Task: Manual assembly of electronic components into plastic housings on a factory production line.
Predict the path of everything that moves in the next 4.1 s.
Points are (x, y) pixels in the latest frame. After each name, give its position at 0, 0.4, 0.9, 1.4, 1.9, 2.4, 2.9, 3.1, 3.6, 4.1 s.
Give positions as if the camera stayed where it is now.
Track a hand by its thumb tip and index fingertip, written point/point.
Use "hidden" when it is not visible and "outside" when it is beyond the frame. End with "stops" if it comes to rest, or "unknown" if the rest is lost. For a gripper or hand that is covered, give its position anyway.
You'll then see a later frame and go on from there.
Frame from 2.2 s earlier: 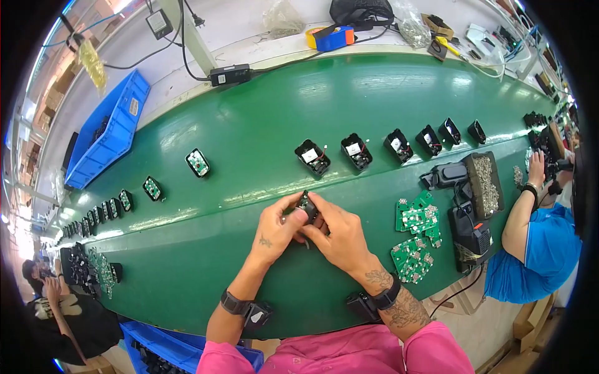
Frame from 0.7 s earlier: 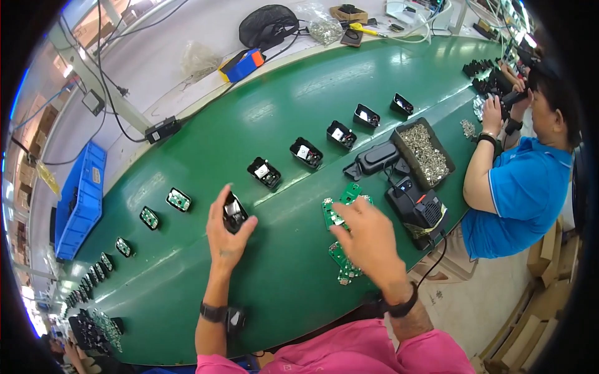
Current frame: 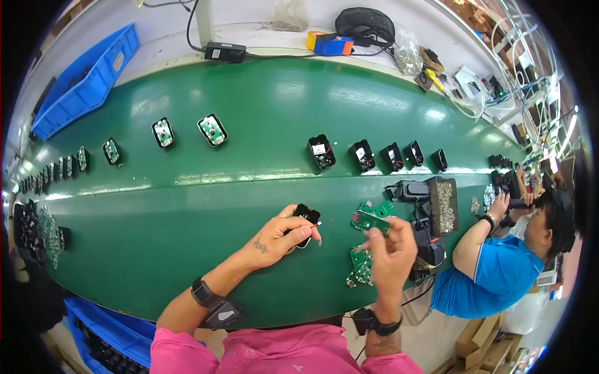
black plastic housing: (304, 223) (309, 225) (315, 229) (321, 225) (322, 225) (325, 229) (328, 231) (328, 231) (322, 212) (284, 193)
green circuit board: (373, 219) (331, 225) (322, 227) (323, 228) (324, 230) (328, 233) (330, 235) (331, 236) (325, 218) (279, 205)
left hand: (312, 230)/(315, 241) (320, 234)/(324, 237) (325, 258)/(322, 205) (318, 236)/(326, 205) (322, 235)/(329, 205) (321, 238)/(334, 206) (323, 240)/(338, 209) (327, 241)/(338, 210) (319, 223)/(320, 191) (294, 214)/(284, 176)
right hand: (374, 230)/(382, 222) (334, 235)/(341, 232) (334, 243)/(334, 231) (340, 237)/(338, 228) (333, 237)/(332, 236) (335, 241)/(338, 241) (337, 242)/(339, 243) (338, 241)/(341, 243) (332, 226)/(336, 229) (294, 205)/(297, 206)

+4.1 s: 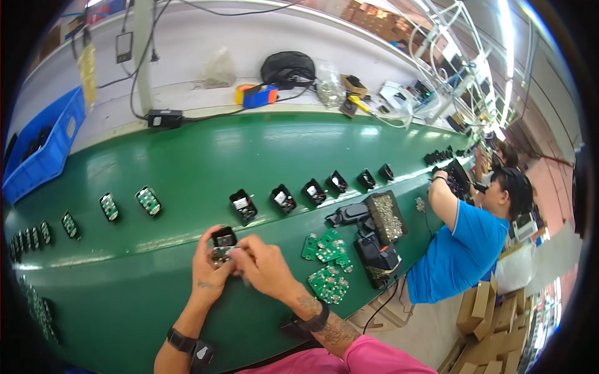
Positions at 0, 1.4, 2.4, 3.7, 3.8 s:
black plastic housing: (223, 243) (236, 254) (238, 256) (242, 264) (243, 264)
green circuit board: (221, 255) (235, 257) (238, 256) (239, 262) (241, 262)
left hand: (237, 261)/(220, 228) (232, 260)/(231, 236) (234, 255)/(234, 242) (230, 257)/(232, 261) (233, 258)/(233, 264)
right hand: (233, 252)/(236, 253) (242, 260)/(250, 270) (243, 256)/(242, 235) (234, 287)/(243, 248) (235, 287)/(244, 248)

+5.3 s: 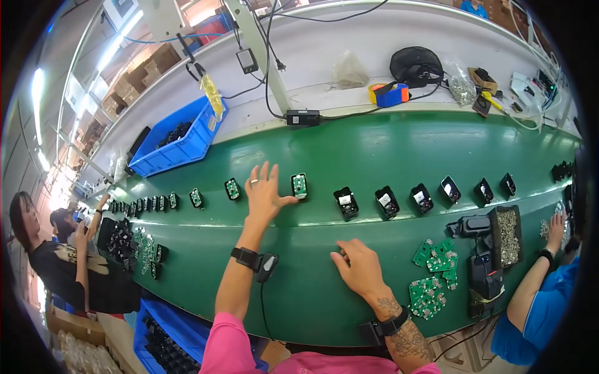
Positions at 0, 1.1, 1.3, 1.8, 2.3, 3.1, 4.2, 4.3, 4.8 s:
black plastic housing: (346, 203) (346, 203) (346, 203) (334, 202) (321, 246) (325, 249) (321, 237) (320, 237) (327, 235)
green circuit board: hidden hidden hidden hidden (398, 233) (348, 235) (339, 234) (344, 234) (347, 237)
left hand: (292, 203)/(270, 167) (298, 200)/(286, 175) (302, 198)/(287, 171) (348, 211)/(336, 185) (343, 245)/(346, 230) (354, 253)/(333, 243) (351, 252)/(333, 213) (350, 254)/(335, 213) (348, 253)/(337, 219)
right hand: (332, 257)/(337, 246) (328, 255)/(334, 246) (329, 255)/(333, 244) (424, 261)/(432, 239) (403, 230)/(403, 219) (356, 241)/(356, 233) (350, 246)/(346, 237) (353, 244)/(349, 235) (356, 242)/(363, 224)

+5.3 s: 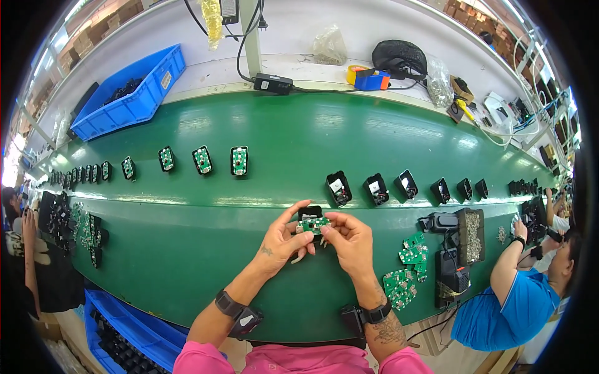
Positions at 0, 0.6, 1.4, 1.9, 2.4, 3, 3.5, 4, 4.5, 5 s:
black plastic housing: (310, 221) (311, 227) (314, 225) (304, 229) (305, 225) (308, 231) (310, 231) (326, 229) stops
green circuit board: (313, 225) (308, 232) (316, 233) (309, 233) (314, 231) (316, 246) (309, 234) (323, 233) (319, 227) (322, 228)
left hand: (313, 237)/(309, 204) (315, 236)/(312, 211) (311, 241)/(311, 209) (300, 239)/(302, 214) (307, 247)/(299, 209) (308, 249)/(306, 222) (315, 241)/(312, 217) (314, 235)/(323, 206) (323, 227)/(324, 212) (316, 229)/(323, 214)
right hand: (324, 229)/(325, 215) (317, 235)/(316, 231) (325, 240)/(327, 243) (312, 241)/(314, 241) (324, 230)/(325, 233) (318, 235)/(317, 244) (316, 243)/(316, 247) (333, 236)/(338, 245) (332, 234)/(342, 247) (330, 234)/(332, 207)

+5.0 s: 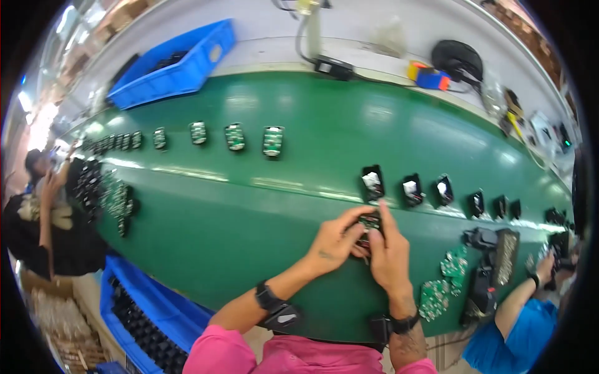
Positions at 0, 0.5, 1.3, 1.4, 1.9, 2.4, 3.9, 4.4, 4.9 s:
black plastic housing: (369, 227) (367, 226) (357, 221) (336, 181) (310, 147) stops
black plastic housing: (372, 182) (372, 182) (372, 182) (372, 182) (372, 182) (386, 221) (394, 237) (398, 236) (393, 227)
green circuit board: (369, 224) (366, 224) (358, 221) (337, 181) (310, 146) stops
green circuit board: hidden hidden hidden hidden hidden (452, 256) (394, 244) (394, 242) (383, 234)
left hand: (362, 224)/(370, 208) (358, 224)/(359, 210) (362, 240)/(357, 203) (345, 203)/(333, 161) (346, 195)/(335, 147) (384, 234)/(381, 199) (392, 257)/(397, 218) (391, 250)/(397, 215) (389, 240)/(394, 209)
right hand: (375, 232)/(382, 203) (368, 239)/(382, 209) (358, 245)/(370, 218) (362, 240)/(372, 216) (409, 246)/(419, 235) (442, 264)/(462, 247) (401, 244)/(404, 261) (400, 246)/(404, 254) (396, 239)/(389, 237)

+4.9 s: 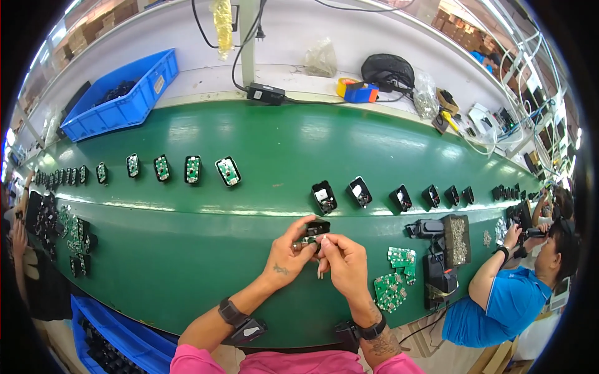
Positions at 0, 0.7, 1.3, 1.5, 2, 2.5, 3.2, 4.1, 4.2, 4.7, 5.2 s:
black plastic housing: (314, 233) (312, 229) (314, 226) (313, 226) (307, 231) (311, 237) (308, 233) (265, 198) (263, 184) (266, 178) (266, 178)
black plastic housing: (324, 197) (324, 197) (324, 197) (324, 197) (324, 197) (324, 197) (324, 197) (324, 197) (324, 197) (324, 197) (333, 230)
green circuit board: (308, 241) (312, 238) (313, 236) (313, 234) (304, 238) (308, 241) (307, 233) (263, 196) (263, 183) (266, 177) (266, 177)
left hand: (316, 246)/(314, 216) (307, 243)/(312, 217) (307, 244)/(312, 216) (309, 241)/(312, 214) (307, 249)/(304, 217) (299, 242)/(309, 219) (302, 233)/(303, 219) (257, 194)/(264, 193) (253, 179)/(255, 176) (305, 208)/(291, 173) (332, 238)/(333, 211)
right hand: (321, 243)/(315, 243) (319, 244)/(320, 245) (317, 243)/(318, 245) (319, 240)/(321, 241) (317, 237)/(317, 240) (310, 247)/(315, 250) (316, 238)/(321, 243) (304, 245)/(309, 227) (299, 246)/(304, 230) (335, 239)/(342, 229) (394, 259)/(397, 242)

